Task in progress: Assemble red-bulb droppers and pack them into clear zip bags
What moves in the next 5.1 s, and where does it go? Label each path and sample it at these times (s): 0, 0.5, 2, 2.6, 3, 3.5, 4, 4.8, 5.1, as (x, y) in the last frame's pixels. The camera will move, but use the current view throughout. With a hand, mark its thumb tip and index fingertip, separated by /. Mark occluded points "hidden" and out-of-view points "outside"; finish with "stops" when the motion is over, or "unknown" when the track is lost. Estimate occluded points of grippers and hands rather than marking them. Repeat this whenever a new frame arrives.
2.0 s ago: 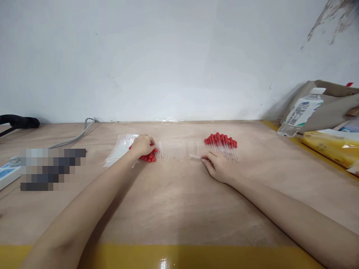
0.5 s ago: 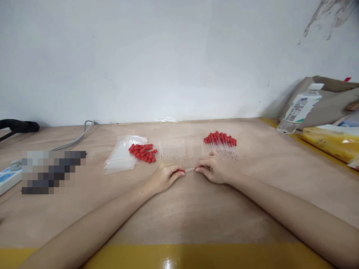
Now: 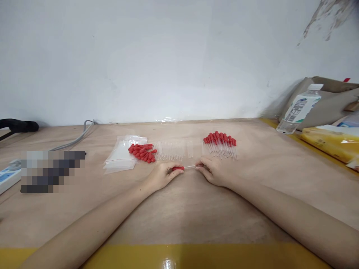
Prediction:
red rubber bulb: (178, 168) (177, 171) (214, 138) hidden hidden hidden hidden hidden hidden
clear glass dropper tube: (192, 167) (190, 170) (217, 148) hidden hidden hidden hidden hidden hidden
red rubber bulb: hidden hidden hidden hidden (152, 152) (170, 154) (177, 162) (181, 169) (181, 167)
clear glass dropper tube: hidden hidden hidden (198, 151) (198, 154) (196, 153) (191, 159) (192, 168) (191, 166)
left hand: (183, 170)/(184, 169) (183, 173)/(184, 173) (181, 172)/(185, 166) (172, 160)/(172, 161) (157, 150)/(156, 150) (171, 154)/(174, 153) (181, 164)/(175, 163) (183, 170)/(186, 172) (183, 169)/(185, 172)
right hand: (198, 167)/(197, 169) (192, 170)/(194, 174) (212, 143)/(216, 148) (205, 156)/(207, 158) (206, 156)/(206, 157) (206, 157)/(200, 155) (198, 162)/(195, 163) (197, 167)/(194, 171) (202, 164)/(193, 167)

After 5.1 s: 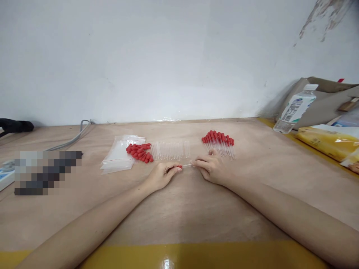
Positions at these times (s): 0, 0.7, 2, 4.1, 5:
clear glass dropper tube: hidden hidden hidden (188, 148) (191, 161)
left hand: (181, 168)/(183, 171) (183, 170)/(181, 173) (182, 172)/(185, 170) (154, 152)/(150, 152) (180, 169)/(181, 169)
right hand: (199, 163)/(191, 167) (194, 165)/(192, 168) (188, 168)/(189, 176) (189, 145)/(191, 148) (200, 164)/(195, 163)

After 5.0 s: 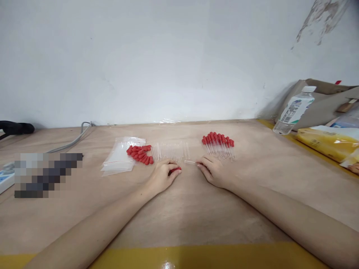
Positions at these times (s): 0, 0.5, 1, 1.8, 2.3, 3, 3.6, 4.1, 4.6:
red rubber bulb: (177, 170) (177, 164) (180, 169) (180, 172) (179, 171) (180, 171) (206, 133) (206, 137) hidden
clear glass dropper tube: (192, 162) (190, 165) (191, 169) (193, 170) (191, 171) (192, 171) (213, 144) hidden hidden
left hand: (180, 170)/(182, 170) (181, 166)/(182, 167) (184, 170)/(183, 171) (185, 174)/(186, 174) (183, 173)/(186, 171) (182, 173)/(184, 172) (183, 187)/(189, 174) stops
right hand: (200, 165)/(196, 165) (198, 169)/(191, 167) (197, 170)/(192, 172) (197, 170)/(195, 172) (193, 171)/(194, 175) (197, 172)/(198, 175) (210, 142)/(213, 149) (206, 142)/(210, 146) (188, 148)/(191, 148)

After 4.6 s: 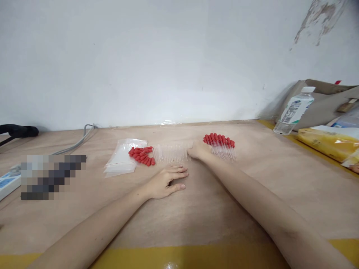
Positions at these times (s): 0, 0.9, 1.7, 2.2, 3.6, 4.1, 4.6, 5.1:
red rubber bulb: hidden hidden (180, 170) (182, 165) (182, 170) (183, 172) (201, 139) (205, 141)
clear glass dropper tube: (188, 153) (200, 161) (197, 165) (193, 166) (193, 170) (193, 172) (208, 149) (209, 150)
left hand: (184, 188)/(191, 175) (153, 158)/(156, 157) (184, 171)/(184, 166) (184, 168)/(185, 166) (185, 173)/(185, 172) (186, 175)/(186, 173) (184, 179)/(187, 169) (185, 182)/(190, 173)
right hand: (189, 149)/(193, 149) (207, 162)/(207, 164) (204, 166)/(199, 165) (199, 167)/(194, 167) (198, 169)/(196, 171) (195, 171)/(194, 175) (212, 151)/(211, 156) (211, 142)/(214, 147)

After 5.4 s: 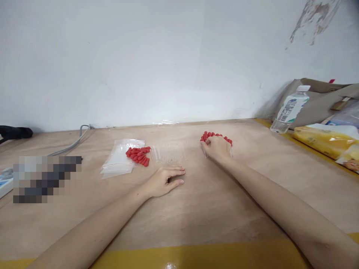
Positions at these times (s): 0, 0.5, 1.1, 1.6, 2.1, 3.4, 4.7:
clear glass dropper tube: hidden (186, 151) (195, 168) (195, 168) (196, 168) (192, 170) (192, 173)
left hand: (183, 182)/(188, 173) (183, 182)/(188, 173) (171, 164)/(173, 166) (142, 152)/(139, 154) (180, 172)/(180, 170) (183, 170)/(186, 171) (185, 175)/(185, 174)
right hand: (203, 142)/(206, 147) (186, 152)/(189, 153) (204, 167)/(201, 169) (204, 167)/(201, 169) (204, 167)/(201, 169) (196, 170)/(193, 171) (195, 171)/(196, 177)

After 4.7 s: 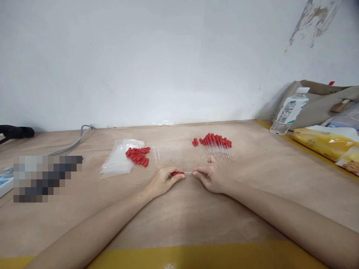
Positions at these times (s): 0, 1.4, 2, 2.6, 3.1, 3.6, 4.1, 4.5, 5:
red rubber bulb: (178, 173) (177, 173) (181, 171) (179, 171) (204, 141) (204, 142) hidden hidden hidden
clear glass dropper tube: (191, 173) (190, 173) (192, 171) (190, 170) (209, 150) hidden hidden hidden hidden
clear glass dropper tube: hidden hidden hidden hidden hidden hidden (180, 154) (188, 155) (191, 163)
left hand: (184, 176)/(184, 175) (183, 175)/(184, 174) (182, 174)/(183, 169) (182, 173)/(184, 171) (182, 179)/(187, 173) (182, 178)/(188, 173) (182, 178)/(188, 173) (157, 159)/(156, 160) (146, 159)/(148, 161)
right hand: (194, 171)/(195, 177) (191, 171)/(192, 175) (194, 172)/(190, 171) (190, 172)/(191, 174) (210, 147)/(212, 155) (201, 144)/(206, 149) (182, 150)/(184, 151) (193, 159)/(194, 160) (197, 166)/(201, 167)

